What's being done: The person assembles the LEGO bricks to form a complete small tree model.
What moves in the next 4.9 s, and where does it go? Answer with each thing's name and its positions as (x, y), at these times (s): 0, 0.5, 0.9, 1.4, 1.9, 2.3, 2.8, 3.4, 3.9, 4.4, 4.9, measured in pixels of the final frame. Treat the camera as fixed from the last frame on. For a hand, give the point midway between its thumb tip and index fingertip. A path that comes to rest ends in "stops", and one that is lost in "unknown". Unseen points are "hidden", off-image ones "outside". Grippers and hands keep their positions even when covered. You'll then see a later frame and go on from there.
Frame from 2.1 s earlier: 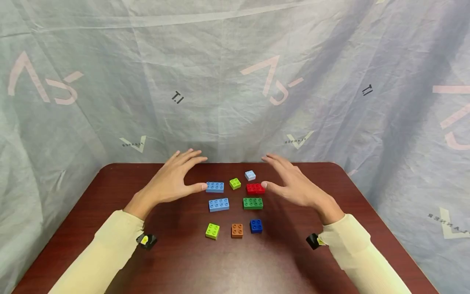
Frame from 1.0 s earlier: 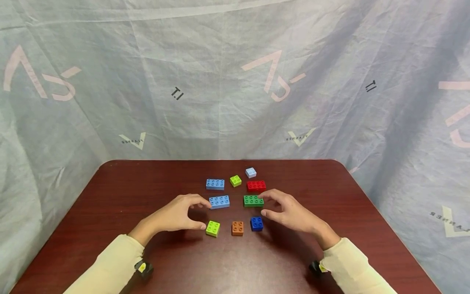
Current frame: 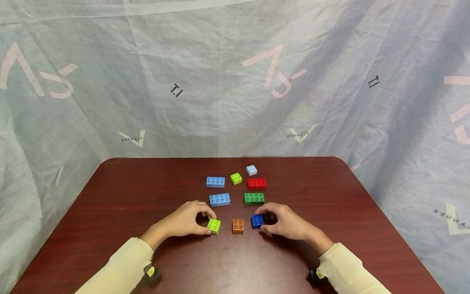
lime green square brick: (214, 225) (215, 227) (219, 233) (226, 242) (228, 250) (227, 251) (229, 256) stops
dark blue square brick: (257, 221) (257, 221) (257, 218) (246, 232) (237, 244) (234, 246) stops
left hand: (216, 227) (217, 228) (221, 235) (228, 244) (232, 251) stops
right hand: (260, 222) (260, 221) (260, 218) (249, 233) (239, 244) (237, 246) (234, 248) stops

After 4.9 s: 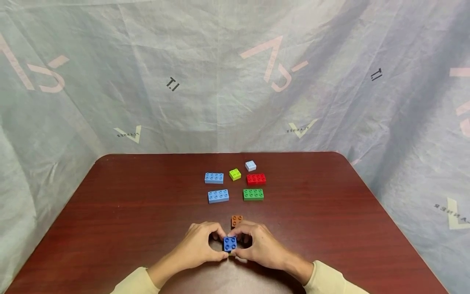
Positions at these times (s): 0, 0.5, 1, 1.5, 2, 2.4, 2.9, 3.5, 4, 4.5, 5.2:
lime green square brick: (231, 254) (232, 254) (232, 255) (232, 254) (232, 254) (233, 253) (233, 246) (233, 241) (233, 239) stops
dark blue square brick: (230, 244) (230, 245) (230, 245) (230, 245) (231, 244) (231, 243) (230, 240) (233, 238) (232, 236) stops
left hand: (230, 249) (230, 248) (230, 248) (230, 248) (230, 248) (231, 246) (231, 241) (231, 235) (231, 233) (232, 225) (232, 222)
right hand: (232, 246) (242, 226) (246, 221) (243, 223) (243, 223) (243, 224) (240, 231) (237, 229) (237, 226) stops

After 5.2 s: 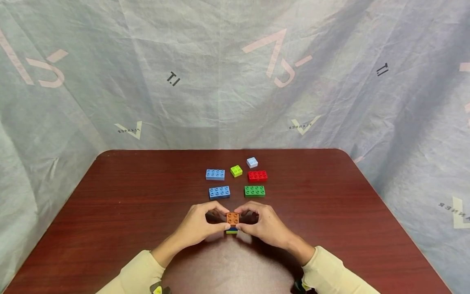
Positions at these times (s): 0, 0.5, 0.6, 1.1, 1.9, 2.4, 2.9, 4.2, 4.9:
light blue long brick: (219, 192) (219, 192) (219, 192) (219, 192) (219, 192) (219, 192) (220, 191) (217, 195) (220, 212)
left hand: (233, 219) (232, 220) (232, 220) (232, 221) (231, 221) (230, 212) (229, 190) (224, 195) (230, 214)

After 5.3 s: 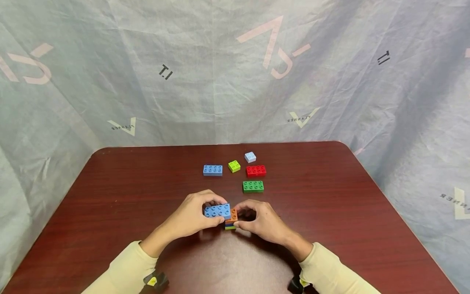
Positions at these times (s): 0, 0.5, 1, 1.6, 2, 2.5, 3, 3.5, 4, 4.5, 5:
right hand: (236, 218) (236, 218) (235, 218) (236, 218) (236, 218) (235, 218) (235, 218) (236, 218) (254, 188) stops

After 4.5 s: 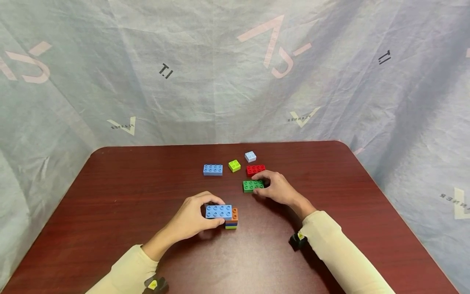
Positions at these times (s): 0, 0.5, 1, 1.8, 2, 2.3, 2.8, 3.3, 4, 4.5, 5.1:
green long brick: (253, 186) (253, 186) (253, 189) (247, 209) stops
right hand: (255, 186) (254, 186) (254, 191) (247, 212) (244, 212) (244, 211) (243, 212) (243, 212) (243, 212) (244, 212) (258, 178)

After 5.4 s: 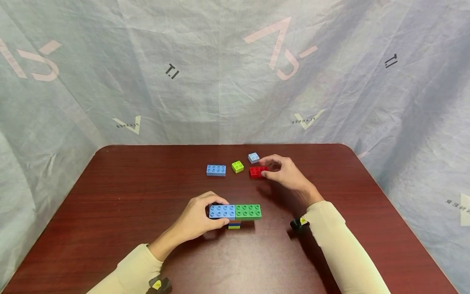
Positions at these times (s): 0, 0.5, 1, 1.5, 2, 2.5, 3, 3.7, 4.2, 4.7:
red long brick: (258, 172) (259, 172) (259, 171) (257, 172) (253, 177) (245, 192) (232, 206) stops
right hand: (264, 168) (263, 168) (262, 171) (261, 172) (257, 179) (248, 195) (236, 207) stops

